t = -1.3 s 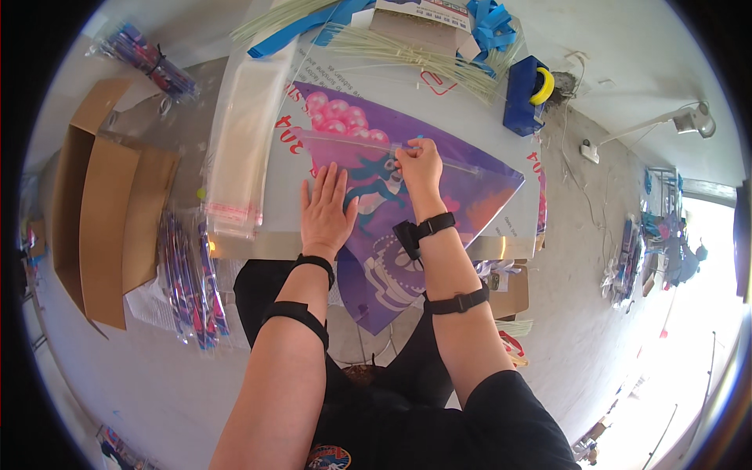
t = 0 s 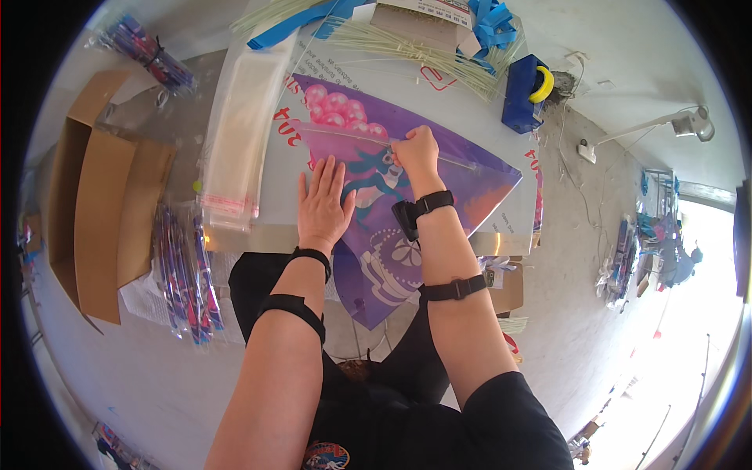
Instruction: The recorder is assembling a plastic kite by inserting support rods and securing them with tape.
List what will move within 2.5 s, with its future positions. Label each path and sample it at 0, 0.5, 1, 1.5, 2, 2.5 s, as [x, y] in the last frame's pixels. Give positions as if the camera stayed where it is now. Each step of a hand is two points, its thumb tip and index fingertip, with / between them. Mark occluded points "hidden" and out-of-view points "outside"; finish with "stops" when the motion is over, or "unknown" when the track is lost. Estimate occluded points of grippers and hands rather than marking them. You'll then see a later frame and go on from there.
right hand: [399, 144]/[410, 138] [390, 141]/[397, 149] [386, 142]/[407, 148] [390, 154]/[414, 142] stops

